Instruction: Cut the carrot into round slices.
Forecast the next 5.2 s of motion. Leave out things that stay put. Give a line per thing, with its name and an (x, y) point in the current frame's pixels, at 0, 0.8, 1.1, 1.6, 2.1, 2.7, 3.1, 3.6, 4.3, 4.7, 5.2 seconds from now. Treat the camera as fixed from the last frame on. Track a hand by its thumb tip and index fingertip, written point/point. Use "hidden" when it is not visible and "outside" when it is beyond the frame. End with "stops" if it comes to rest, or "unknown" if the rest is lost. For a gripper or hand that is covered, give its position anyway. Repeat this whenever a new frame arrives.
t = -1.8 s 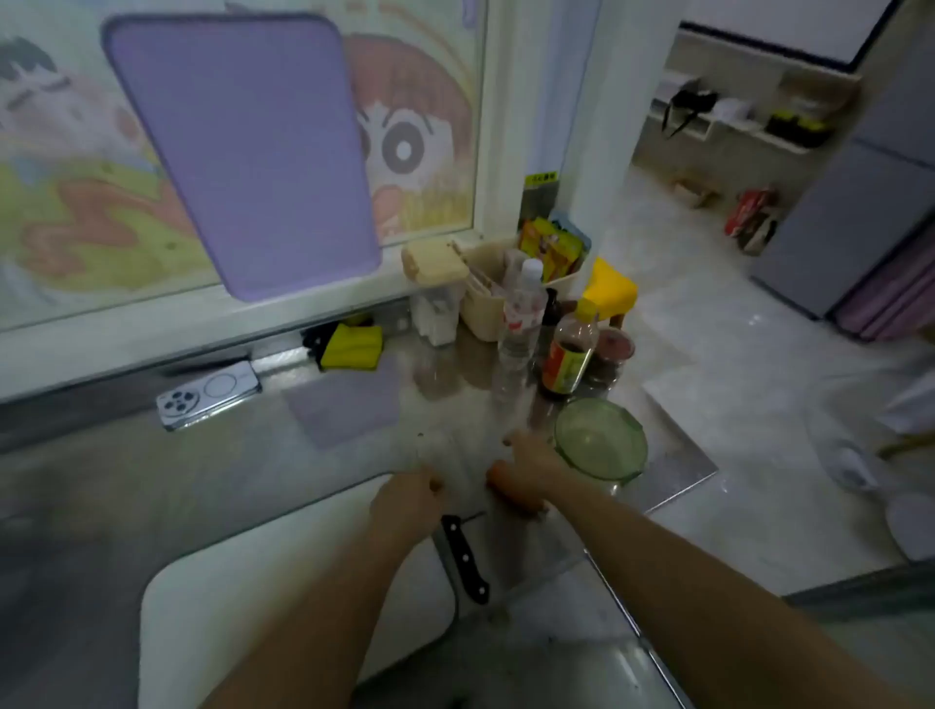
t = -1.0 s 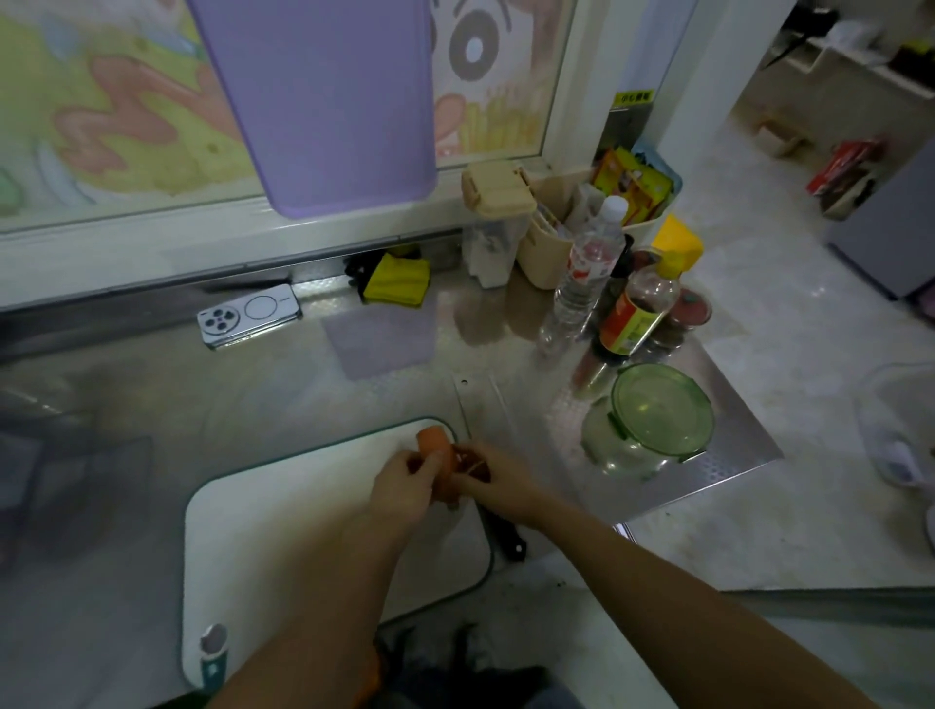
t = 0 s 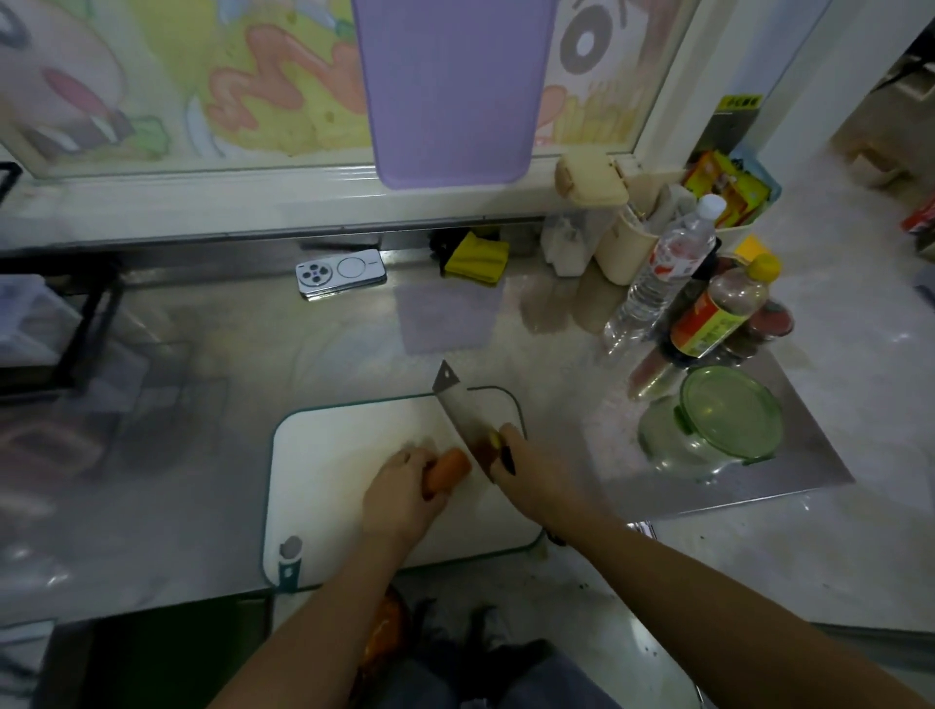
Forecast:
cleaver with black handle: (479, 431) (463, 440) (468, 443) (462, 444) (461, 435) (458, 443) (452, 437) (469, 448) (456, 437) (464, 447) (446, 445)
left hand: (451, 487)/(439, 455) (458, 474)/(442, 467) (456, 474)/(444, 475) (454, 473)/(442, 464) (455, 472)/(439, 468) (452, 477)/(441, 462) (453, 479)/(441, 462) stops
right hand: (490, 456)/(499, 449) (481, 461)/(481, 439) (491, 468)/(488, 446) (488, 470)/(483, 451) (481, 457)/(483, 438) (482, 470)/(481, 454) (471, 463)/(478, 448) (492, 472)/(492, 454) (473, 465)/(479, 451) (487, 473)/(487, 455) (473, 479)/(466, 453)

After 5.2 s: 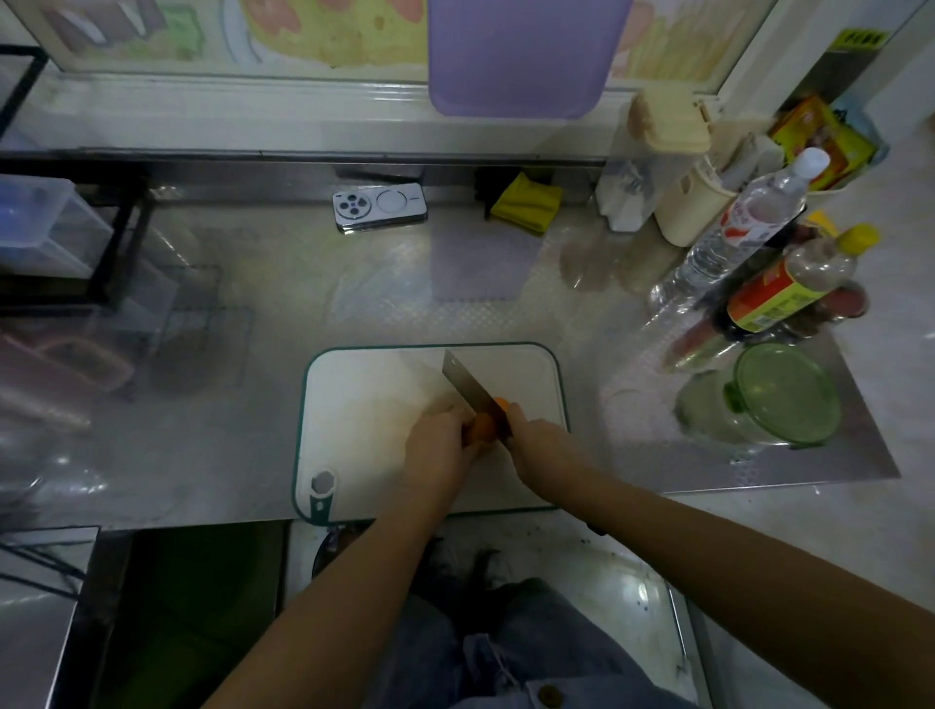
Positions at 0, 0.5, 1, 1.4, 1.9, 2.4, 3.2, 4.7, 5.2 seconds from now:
orange carrot: (478, 428) (479, 433) (465, 436) stops
cleaver with black handle: (484, 399) (485, 400) (493, 404) (481, 405) (479, 410) (466, 403) (465, 379) (465, 399) (475, 410)
left hand: (486, 434)/(472, 421) (489, 444)/(473, 421) (465, 444)/(451, 436) (470, 445)/(453, 438) (472, 444)/(454, 442) (472, 440)/(457, 433) (464, 439)/(447, 426) (465, 437)/(450, 436) (467, 433)/(452, 435)
right hand: (509, 436)/(503, 409) (506, 434)/(502, 399) (512, 406)/(509, 394) (503, 429)/(504, 406) (511, 437)/(498, 415) (494, 437)/(489, 424) (489, 411)/(491, 392) (490, 425)/(486, 407) (506, 437)/(492, 411)

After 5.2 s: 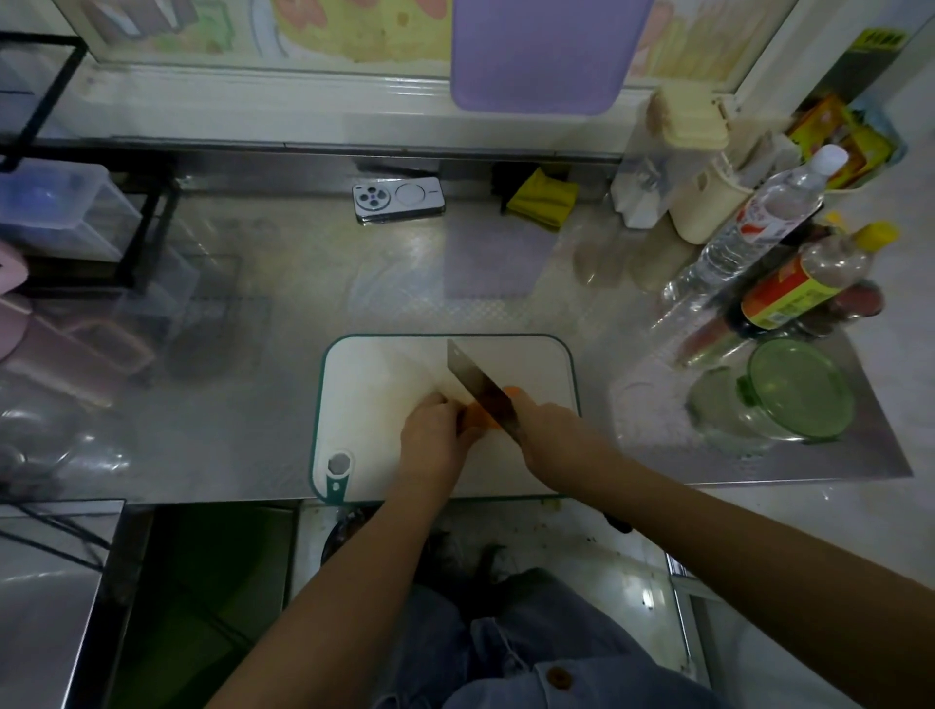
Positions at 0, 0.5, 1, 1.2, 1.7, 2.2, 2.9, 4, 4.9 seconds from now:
cleaver with black handle: (491, 396) (473, 388) (484, 385) (494, 399) (468, 387) (482, 388) (468, 392) (487, 403) (474, 390)
right hand: (521, 423)/(507, 397) (500, 434)/(494, 404) (509, 410)/(508, 394) (519, 427)/(513, 401) (497, 431)/(492, 417) (505, 413)/(505, 399) (497, 435)/(495, 407) (518, 434)/(509, 409) (498, 415)/(492, 398)

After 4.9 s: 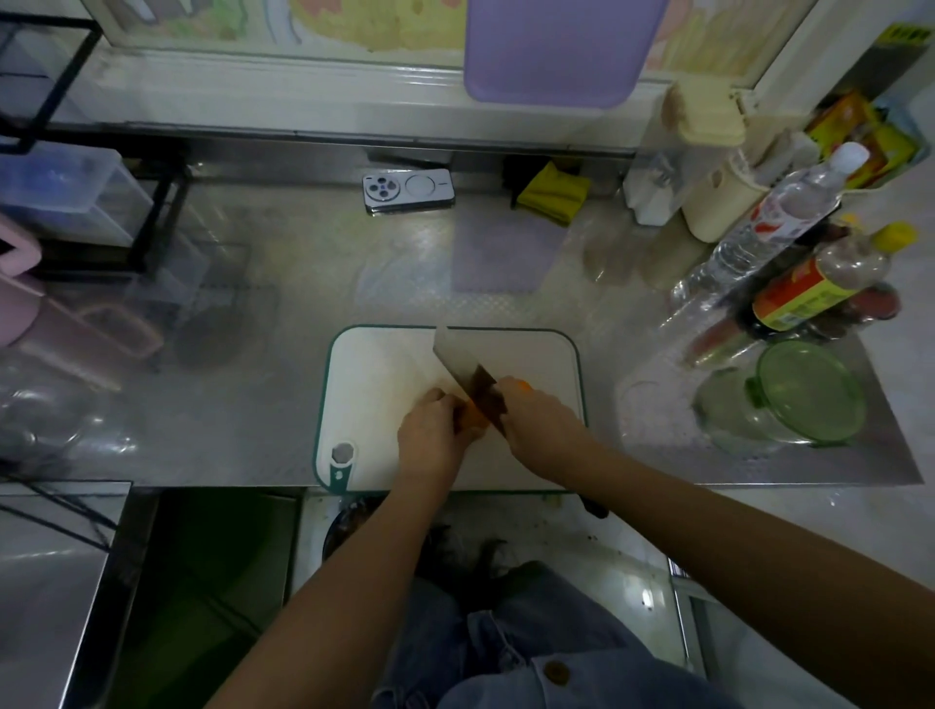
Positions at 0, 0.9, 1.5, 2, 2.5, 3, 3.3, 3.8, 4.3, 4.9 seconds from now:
orange carrot: (470, 417) (464, 413) (441, 410) (439, 411) (435, 412) (435, 412) (434, 410) (433, 412) (432, 409) (441, 419)
cleaver with black handle: (479, 383) (468, 385) (440, 378) (441, 363) (444, 385) (438, 375) (443, 368) (449, 386) (427, 378) (436, 385)
left hand: (483, 423)/(466, 414) (475, 423)/(459, 403) (447, 419)/(435, 399) (448, 421)/(431, 403) (446, 416)/(434, 407) (447, 420)/(433, 405) (450, 423)/(428, 408) (448, 420)/(431, 413) (442, 416)/(430, 409) (456, 429)/(429, 419)
right hand: (503, 408)/(497, 392) (492, 424)/(488, 390) (475, 415)/(467, 398) (465, 397)/(466, 382) (481, 423)/(472, 404) (466, 416)/(464, 400) (466, 398)/(468, 388) (478, 416)/(473, 395) (467, 412)/(458, 396) (474, 420)/(463, 393)

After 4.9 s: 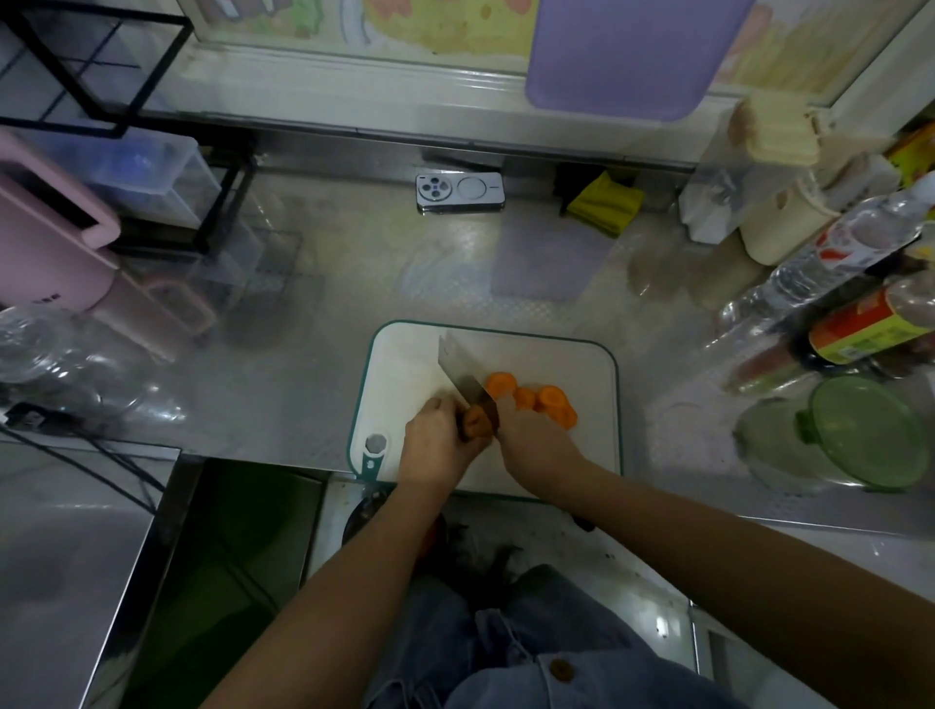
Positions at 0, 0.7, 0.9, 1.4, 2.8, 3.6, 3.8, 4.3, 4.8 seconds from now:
orange carrot: (475, 421) (466, 416) (463, 416) (465, 414) (461, 415) (462, 410) (460, 410) (456, 409) (451, 407)
cleaver with black handle: (472, 386) (474, 368) (475, 381) (467, 384) (466, 380) (469, 382) (463, 376) (451, 377) (453, 384)
left hand: (488, 432)/(463, 419) (478, 425)/(458, 415) (478, 424)/(459, 418) (474, 419)/(458, 416) (472, 424)/(460, 399) (472, 417)/(459, 412) (470, 418)/(461, 415) (465, 417)/(457, 415) (460, 412)/(458, 411)
right hand: (508, 425)/(499, 397) (495, 405)/(498, 382) (502, 418)/(500, 383) (505, 423)/(495, 405) (488, 409)/(496, 382) (501, 418)/(496, 381) (495, 409)/(495, 386) (486, 411)/(480, 398) (490, 423)/(482, 411)

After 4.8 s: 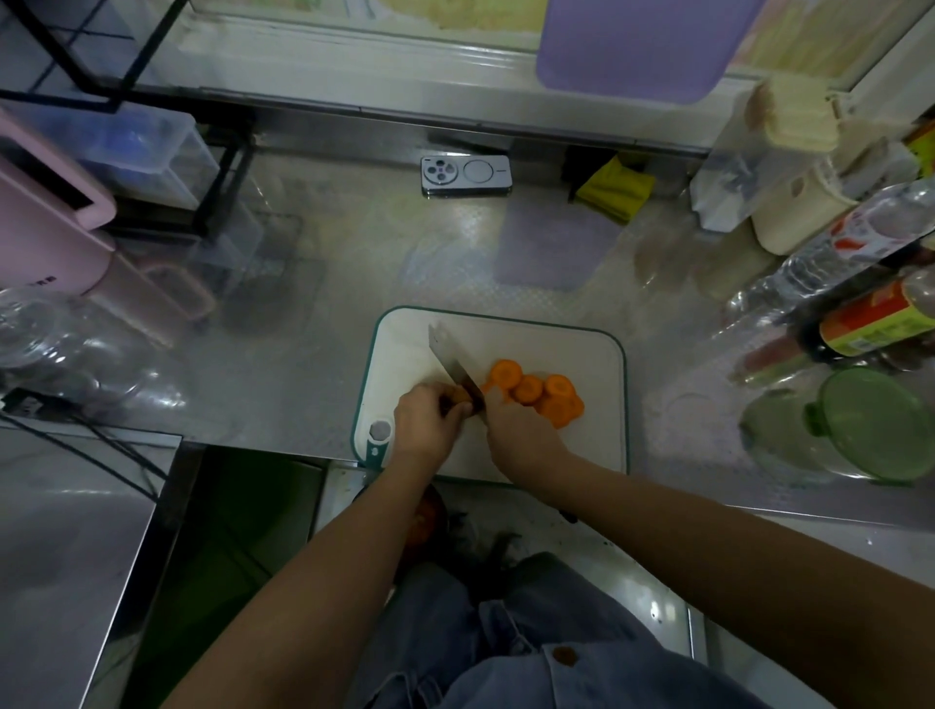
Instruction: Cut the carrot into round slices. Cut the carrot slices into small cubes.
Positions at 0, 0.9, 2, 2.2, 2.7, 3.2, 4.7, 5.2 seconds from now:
orange carrot: (457, 396) (462, 402) (456, 399) (454, 400) (457, 400) (456, 396) (438, 396) hidden
left hand: (466, 401)/(464, 400) (476, 414)/(467, 410) (465, 405)/(457, 399) (462, 403)/(454, 396) (465, 400)/(455, 396) (465, 399)/(458, 395) (440, 403)/(441, 396) (329, 372)/(325, 398)
right hand: (498, 413)/(489, 401) (497, 416)/(490, 405) (505, 419)/(501, 391) (504, 417)/(497, 400) (512, 418)/(501, 390) (496, 398)/(498, 373) (485, 408)/(487, 389) (474, 406)/(485, 407)

